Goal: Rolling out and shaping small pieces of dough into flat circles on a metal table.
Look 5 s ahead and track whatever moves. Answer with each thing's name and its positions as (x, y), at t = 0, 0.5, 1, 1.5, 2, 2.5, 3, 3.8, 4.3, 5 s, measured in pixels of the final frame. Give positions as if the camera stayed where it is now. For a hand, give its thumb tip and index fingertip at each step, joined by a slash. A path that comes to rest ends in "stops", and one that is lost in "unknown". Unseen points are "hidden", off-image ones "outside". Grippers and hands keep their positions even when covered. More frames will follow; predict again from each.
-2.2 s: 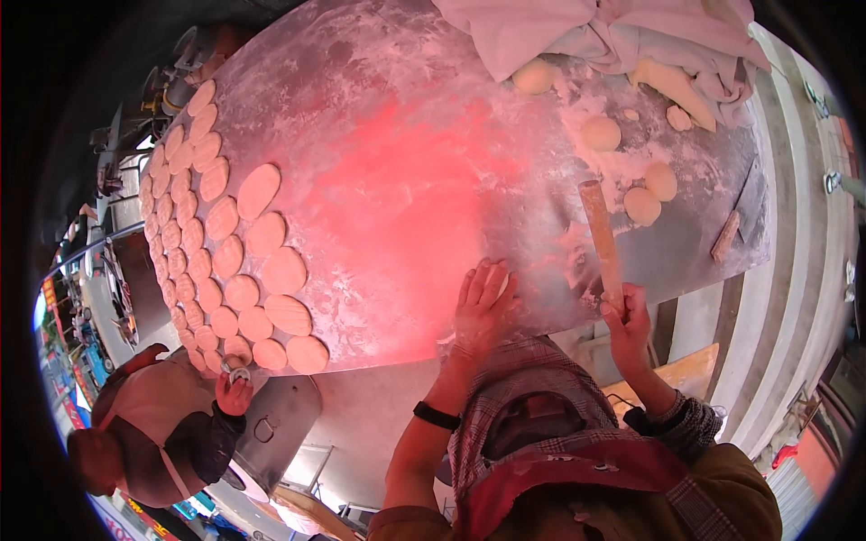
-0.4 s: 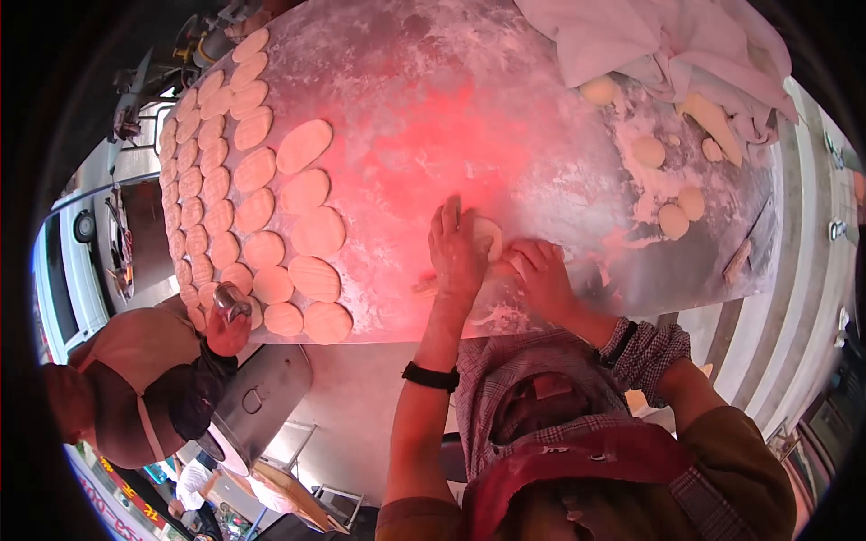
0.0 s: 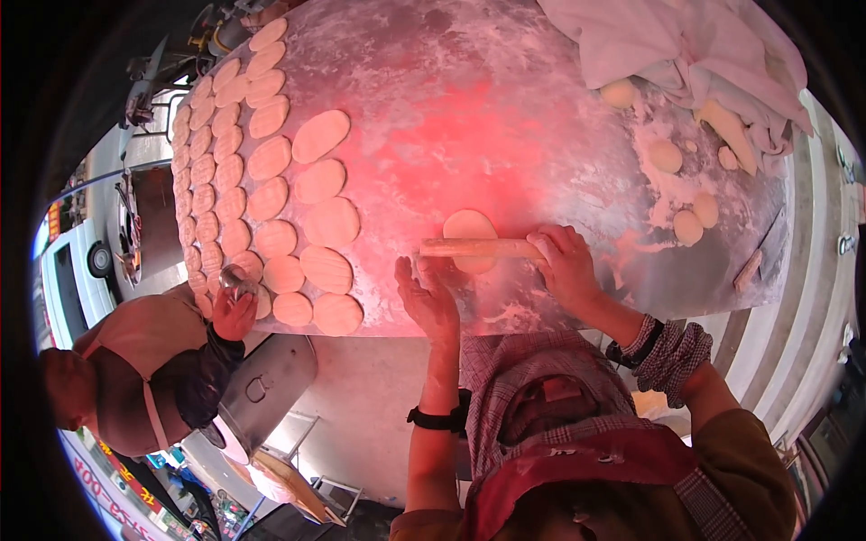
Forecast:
wooden rolling pin: (490, 248) (481, 258) (496, 298) (489, 253) (457, 232) (497, 231) (494, 255) (632, 312) (643, 308) (552, 225)
small dough piece: (470, 239) (467, 244) (476, 260) (438, 246) (454, 246) (373, 93) (298, 103) stops
small dough piece: (618, 93) (618, 93) (618, 93) (618, 93) (618, 93) (618, 93) (618, 93) (613, 168) (554, 193) (498, 219)
left hand: (441, 253)/(413, 247) (458, 264)/(425, 234) (471, 280)/(428, 256) (429, 261)/(419, 254) (446, 197)/(409, 161) (354, 88)/(352, 80) (499, 105)/(498, 81) (606, 169)/(613, 144) (557, 208)/(566, 182) (497, 207)/(471, 179)
right hand: (535, 260)/(527, 237) (509, 268)/(500, 224) (518, 306)/(511, 278) (536, 270)/(531, 247) (481, 228)/(472, 186) (537, 241)/(539, 221) (539, 275)/(541, 252) (639, 342)/(647, 330) (649, 339)/(658, 325) (592, 259)/(594, 235)

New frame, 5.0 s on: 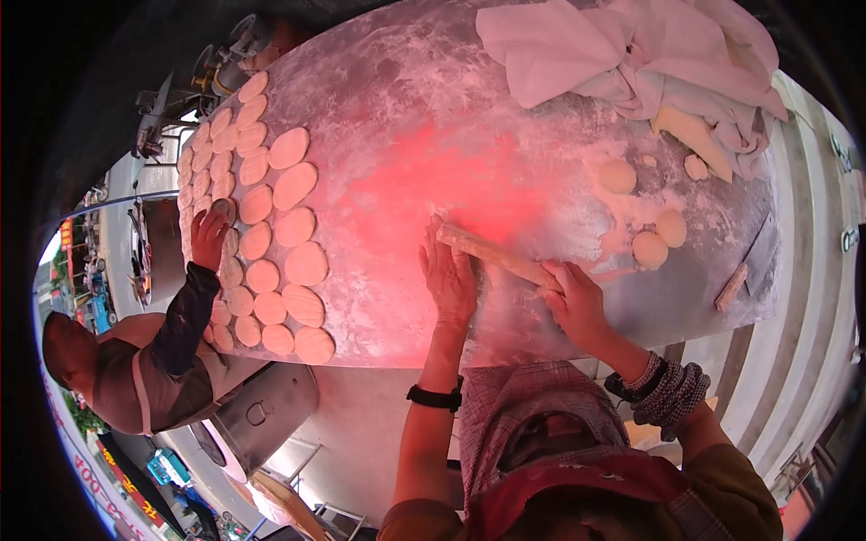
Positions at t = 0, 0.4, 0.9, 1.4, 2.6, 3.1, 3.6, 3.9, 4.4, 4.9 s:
wooden rolling pin: (503, 260) (445, 224) (469, 286) (436, 253) (477, 297) (487, 204) (484, 208) (463, 207) (577, 374) (598, 365)
small dough piece: (448, 257) (438, 236) (456, 277) (425, 257) (445, 296) (310, 123) (284, 116) stops
small dough piece: (617, 177) (617, 177) (617, 177) (617, 177) (617, 177) (617, 177) (617, 177) (617, 177) (545, 188) (534, 260)
left hand: (449, 246)/(426, 220) (409, 207)/(382, 185) (451, 260)/(439, 234) (390, 249)/(359, 235) (436, 276)/(416, 263) (288, 123)/(291, 120) (334, 107)/(318, 94) (598, 166)/(599, 141) (569, 199)/(568, 171) (541, 266)/(540, 237)
right hand: (546, 292)/(547, 267) (457, 203)/(461, 168) (503, 287)/(492, 263) (468, 257)/(457, 230) (512, 290)/(501, 273) (517, 207)/(513, 186) (516, 212)/(511, 190) (495, 226)/(493, 200) (591, 383)/(593, 366) (616, 385)/(624, 370)

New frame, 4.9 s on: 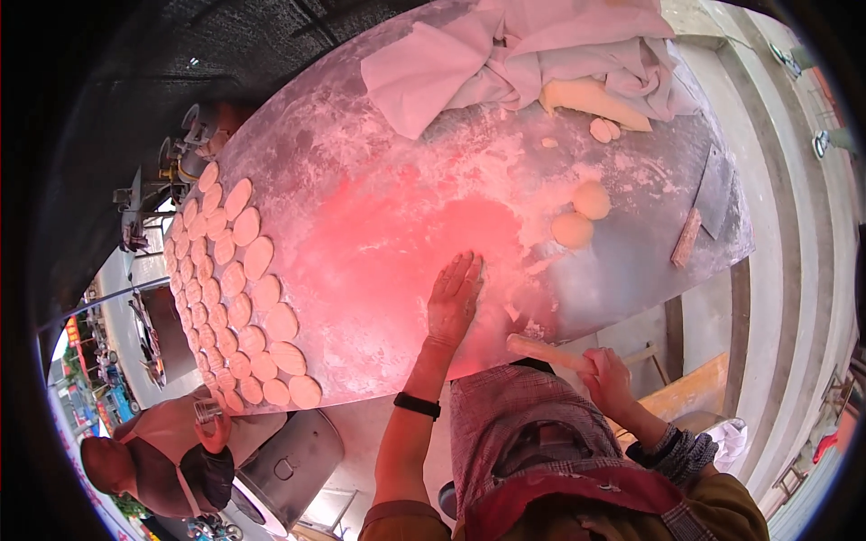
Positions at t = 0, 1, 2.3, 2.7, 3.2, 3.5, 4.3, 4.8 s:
wooden rolling pin: (558, 357) (395, 275) (386, 314) (390, 320) (371, 280) (353, 232) (364, 293) (384, 305)
small dough piece: (461, 275) (386, 275) (368, 315) (378, 332) (366, 305) (362, 304) (364, 324) (372, 329)
left hand: (469, 278)/(462, 252) (379, 275)/(349, 254) (373, 318)/(344, 300) (383, 344)/(347, 323) (410, 328)/(380, 310) (368, 293)/(347, 286) (340, 283)/(310, 273) (377, 312)/(352, 300)
right hand: (583, 373)/(587, 356) (405, 266)/(398, 226) (400, 305)/(379, 277) (419, 328)/(396, 294) (367, 236)/(360, 201) (368, 226)/(350, 201) (361, 274)/(345, 245) (407, 316)/(387, 295)

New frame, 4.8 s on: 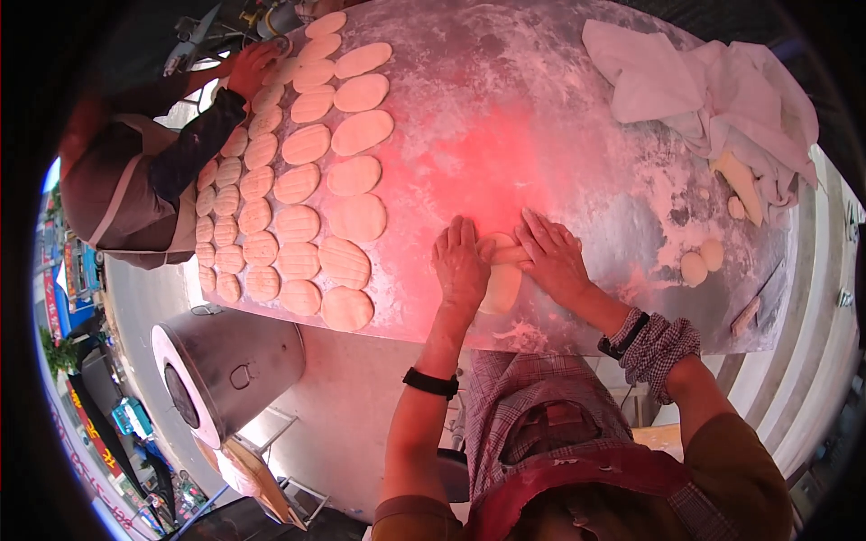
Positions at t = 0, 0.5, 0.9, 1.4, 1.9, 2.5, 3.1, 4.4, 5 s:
wooden rolling pin: (509, 254) (554, 182) (552, 194) (544, 185) (577, 291) (597, 390) (619, 383) (573, 279) (525, 216)
small dough piece: (498, 275) (455, 119) (385, 34) stops
small dough piece: (693, 268) (693, 268) (693, 268) (693, 268) (674, 273) (623, 255) (619, 252) (529, 247) (524, 228)
left hand: (493, 258)/(471, 232) (454, 117)/(458, 117) (381, 35)/(368, 25) (475, 68)/(473, 49) (675, 291)/(691, 268) (629, 263)/(638, 241) (613, 253)/(620, 233) (515, 240)/(502, 227) (510, 204)/(481, 170)
right hand: (530, 276)/(524, 247) (586, 192)/(589, 177) (585, 198)/(589, 186) (573, 200)/(577, 182) (550, 361)/(546, 352) (609, 411)/(619, 398) (629, 405)/(639, 393) (604, 296)/(603, 273) (550, 213)/(559, 175)

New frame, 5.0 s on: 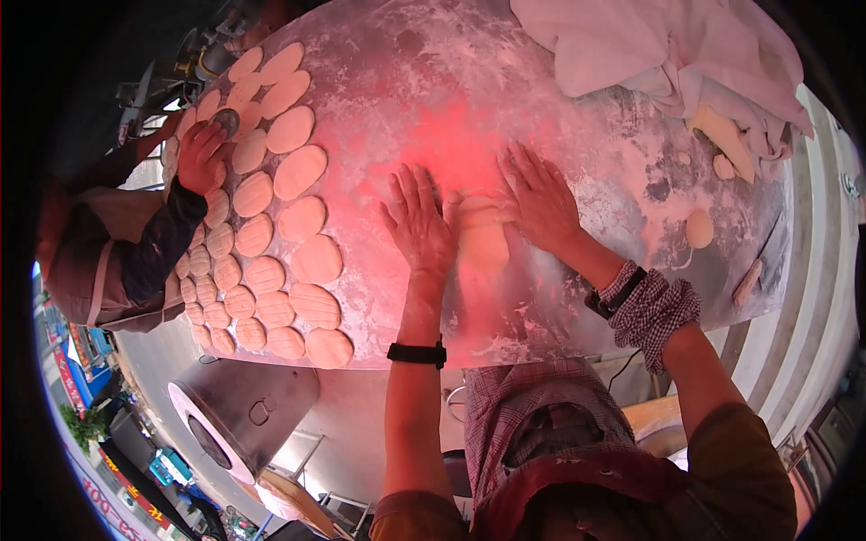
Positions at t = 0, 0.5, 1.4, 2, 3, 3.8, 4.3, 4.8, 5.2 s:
wooden rolling pin: (484, 215) (502, 255) (578, 292) (630, 354) (650, 343) (531, 254) (525, 237) (532, 278) (550, 300)
small dough piece: (483, 233) (492, 253) (492, 234) (386, 164) stops
small dough piece: (698, 227) (698, 227) (698, 227) (698, 239) (609, 252) (514, 243) (513, 240) (517, 251) (512, 262)
left hand: (466, 206)/(429, 175) (462, 254)/(434, 223) (484, 243)/(461, 224) (685, 250)/(706, 235) (601, 254)/(618, 233) (459, 232)/(426, 207) (461, 216)/(430, 184) (508, 283)/(481, 247) (500, 245)/(489, 227)
right hand: (513, 206)/(516, 162) (513, 268)/(514, 220) (602, 309)/(602, 292) (639, 382)/(648, 367) (658, 376)/(666, 361) (571, 274)/(566, 245) (560, 260)/(555, 225) (549, 290)/(557, 250) (576, 303)/(570, 288)

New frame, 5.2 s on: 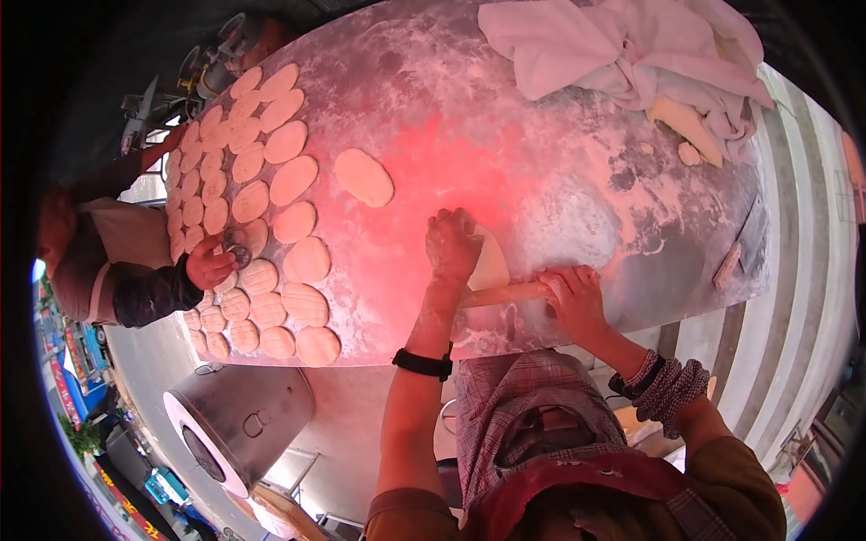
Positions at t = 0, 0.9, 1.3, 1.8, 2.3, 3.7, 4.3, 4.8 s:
wooden rolling pin: (521, 291) (494, 293) (493, 327) (526, 204) (526, 204) (549, 206) (565, 210) (557, 206)
small dough piece: (484, 260) (482, 281) (483, 295) (479, 290) (345, 46) (307, 34) stops
long strip of dough: (686, 126) (686, 126) (686, 126) (686, 126) (686, 126) (686, 126) (664, 122) (646, 128)
left hand: (473, 245)/(462, 229) (468, 296)/(442, 264) (453, 320)/(420, 294) (408, 249)/(382, 229) (410, 235)/(383, 213) (431, 160)/(396, 145) (547, 192)/(524, 172) (546, 195)/(521, 174)
right hand: (547, 293)/(540, 278) (514, 304)/(514, 265) (525, 329)/(510, 306) (486, 276)/(482, 246) (349, 47)/(346, 40) (552, 233)/(550, 201) (690, 130)/(693, 128) (663, 123)/(658, 113)

